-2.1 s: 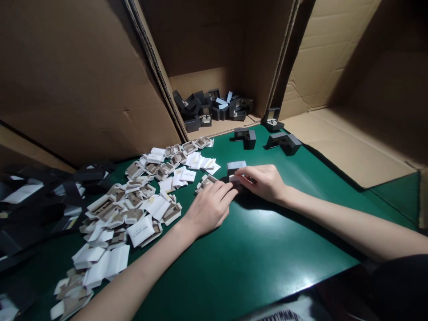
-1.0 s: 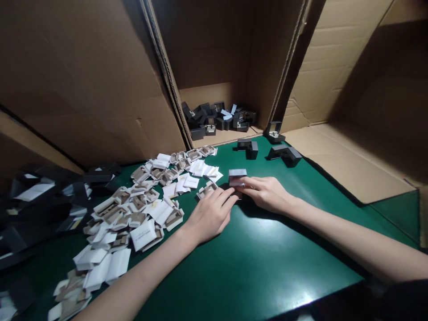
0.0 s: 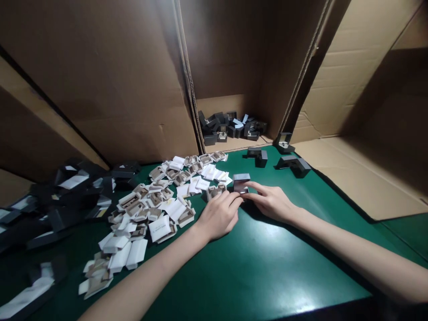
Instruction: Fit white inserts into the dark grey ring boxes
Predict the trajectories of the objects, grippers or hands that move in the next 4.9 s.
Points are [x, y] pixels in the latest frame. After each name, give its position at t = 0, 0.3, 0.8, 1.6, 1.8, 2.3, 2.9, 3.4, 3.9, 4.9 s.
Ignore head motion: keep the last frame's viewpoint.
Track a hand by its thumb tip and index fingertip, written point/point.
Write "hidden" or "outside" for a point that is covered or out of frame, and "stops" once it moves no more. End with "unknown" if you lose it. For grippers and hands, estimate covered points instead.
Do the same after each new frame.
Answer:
dark grey ring box: [241, 185] [240, 183] [236, 185] [237, 183] stops
white folded paper insert: [241, 188] [239, 186] [236, 187] [235, 186] stops
left hand: [236, 210]/[244, 202] [236, 210]/[243, 201] [234, 208]/[240, 203] [234, 209]/[239, 199] [233, 210]/[238, 197] [233, 209]/[235, 199] [233, 208]/[236, 196] [232, 208]/[235, 199] stops
right hand: [255, 197]/[242, 195] [256, 199]/[243, 195] [253, 199]/[240, 196] [250, 201]/[237, 195] [248, 201]/[235, 193] [250, 201]/[234, 194] [248, 201]/[234, 189] [249, 200]/[233, 184] [250, 201]/[235, 192] [249, 202]/[236, 196]

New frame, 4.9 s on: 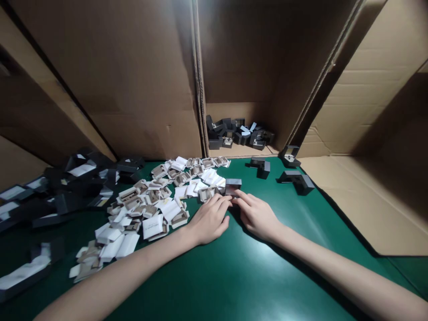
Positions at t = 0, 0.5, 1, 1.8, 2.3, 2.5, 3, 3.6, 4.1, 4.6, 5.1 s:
white ring cushion insert: [207, 193] [210, 192] [213, 191] [235, 204] [242, 202] [244, 200] [243, 200] [243, 200] [243, 203] [242, 199] [235, 202]
left hand: [228, 216]/[234, 208] [222, 209]/[230, 196] [208, 196]/[214, 181] [238, 209]/[235, 199] [232, 205]/[227, 209] [226, 209]/[232, 204] [226, 216]/[240, 209] [227, 215]/[241, 209] [228, 217]/[234, 211] [227, 216]/[237, 210] [230, 212]/[229, 212]
right hand: [244, 212]/[232, 204] [245, 210]/[234, 204] [245, 211]/[237, 211] [241, 217]/[239, 203] [248, 214]/[246, 200] [249, 209]/[245, 197] [248, 208]/[241, 197] [245, 209]/[241, 197] [246, 213]/[243, 201] [247, 208]/[240, 197] [242, 211]/[236, 199]

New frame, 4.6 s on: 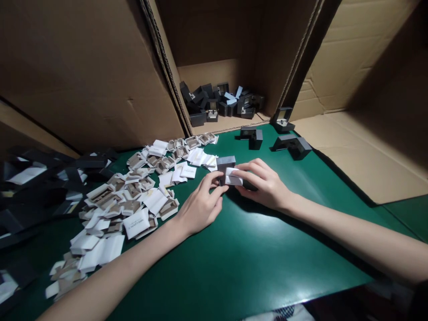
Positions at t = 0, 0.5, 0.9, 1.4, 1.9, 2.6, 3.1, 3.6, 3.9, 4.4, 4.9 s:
dark grey ring box: [226, 170] [225, 171] [227, 178] [232, 177] [232, 178] [229, 174] [225, 173] [227, 171] [231, 171] stops
white ring cushion insert: [233, 177] [227, 181] [224, 189] [227, 185] [224, 188] [224, 183] [224, 182] [228, 178] hidden hidden hidden
left hand: [220, 198]/[229, 189] [222, 193]/[221, 193] [227, 196]/[222, 189] [224, 191]/[226, 187] [223, 191]/[226, 187] [226, 196]/[229, 189] [229, 200]/[234, 185] [227, 200]/[236, 190] stops
right hand: [240, 186]/[231, 175] [235, 190]/[226, 178] [237, 188]/[227, 185] [239, 183]/[234, 179] [235, 187]/[234, 182] [239, 185]/[237, 185] [243, 179]/[227, 176] [243, 179]/[230, 179] stops

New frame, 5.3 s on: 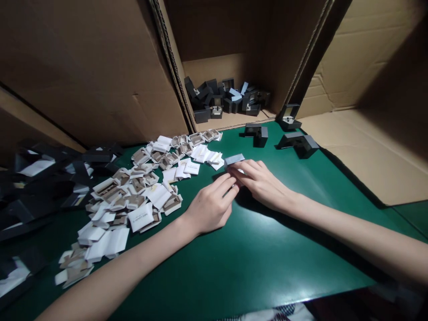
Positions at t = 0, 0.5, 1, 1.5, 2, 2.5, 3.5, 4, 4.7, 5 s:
dark grey ring box: [235, 168] [235, 169] [235, 170] [235, 174] [233, 175] [234, 167] [234, 167] [236, 170] [233, 176] [234, 183]
white lid liner insert: hidden hidden hidden hidden [208, 170] [231, 181] [224, 189] [239, 167] [233, 176] [233, 174]
left hand: [229, 200]/[241, 187] [230, 200]/[240, 186] [229, 199]/[241, 186] [208, 179]/[211, 165] [209, 178]/[220, 167] [225, 196]/[233, 186] [230, 206]/[227, 177] [220, 186]/[226, 180] [231, 200]/[228, 160] [230, 202]/[227, 162]
right hand: [239, 180]/[228, 175] [249, 177]/[234, 170] [249, 176]/[237, 169] [248, 177]/[237, 171] [251, 178]/[242, 177] [234, 194]/[231, 186] [237, 194]/[227, 194] [246, 172]/[246, 157] [242, 179]/[238, 171] [244, 176]/[240, 168]

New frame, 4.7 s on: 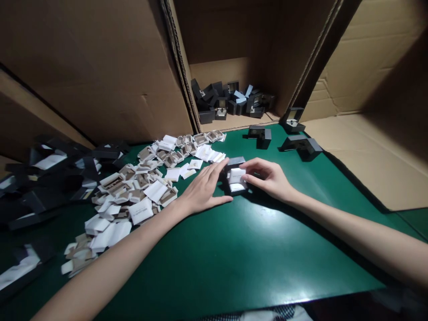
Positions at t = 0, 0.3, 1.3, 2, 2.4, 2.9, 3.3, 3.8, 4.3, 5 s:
dark grey ring box: [236, 176] [236, 182] [239, 185] [237, 182] [237, 182] [236, 182] [235, 182] [142, 115] [69, 142] [45, 157]
white ring cushion insert: [237, 186] [238, 187] [240, 190] [239, 187] [237, 188] [238, 186] [237, 186] [155, 125] [82, 144] hidden
white lid liner insert: [236, 176] [236, 174] [235, 177] [234, 175] [233, 175] [232, 175] [232, 175] [143, 107] hidden hidden
left hand: [233, 200]/[231, 160] [232, 201]/[231, 161] [235, 205]/[233, 166] [233, 201]/[231, 165] [233, 201]/[230, 164] [232, 200]/[229, 165] [232, 201]/[229, 164] [159, 145]/[128, 100] [98, 138]/[62, 125] [211, 202]/[215, 192]
right hand: [244, 178]/[241, 170] [247, 176]/[243, 168] [241, 179]/[236, 179] [248, 177]/[230, 174] [247, 180]/[230, 179] [250, 176]/[236, 176] [254, 172]/[241, 169] [252, 170]/[247, 172] [250, 174]/[245, 179] [261, 158]/[259, 145]

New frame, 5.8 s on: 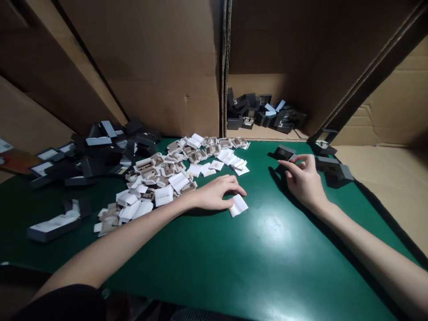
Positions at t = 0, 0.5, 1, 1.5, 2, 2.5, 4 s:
white folded paper insert: [238, 206] [238, 191] [240, 188] [249, 213] [253, 217] [256, 191] [252, 192]
dark grey ring box: [285, 156] [289, 159] [258, 183] [257, 184] [255, 188] [255, 191] [254, 192]
left hand: [233, 201]/[246, 199] [235, 190]/[228, 188] [232, 191]/[230, 193] [248, 208]/[245, 213] [246, 209]/[260, 174] [248, 208]/[257, 173] [250, 210]/[257, 174]
right hand: [290, 173]/[279, 163] [287, 172]/[287, 169] [264, 198]/[264, 200] [258, 209]/[256, 199] [261, 210]/[266, 212] [270, 193]/[259, 193] [270, 199]/[253, 199]

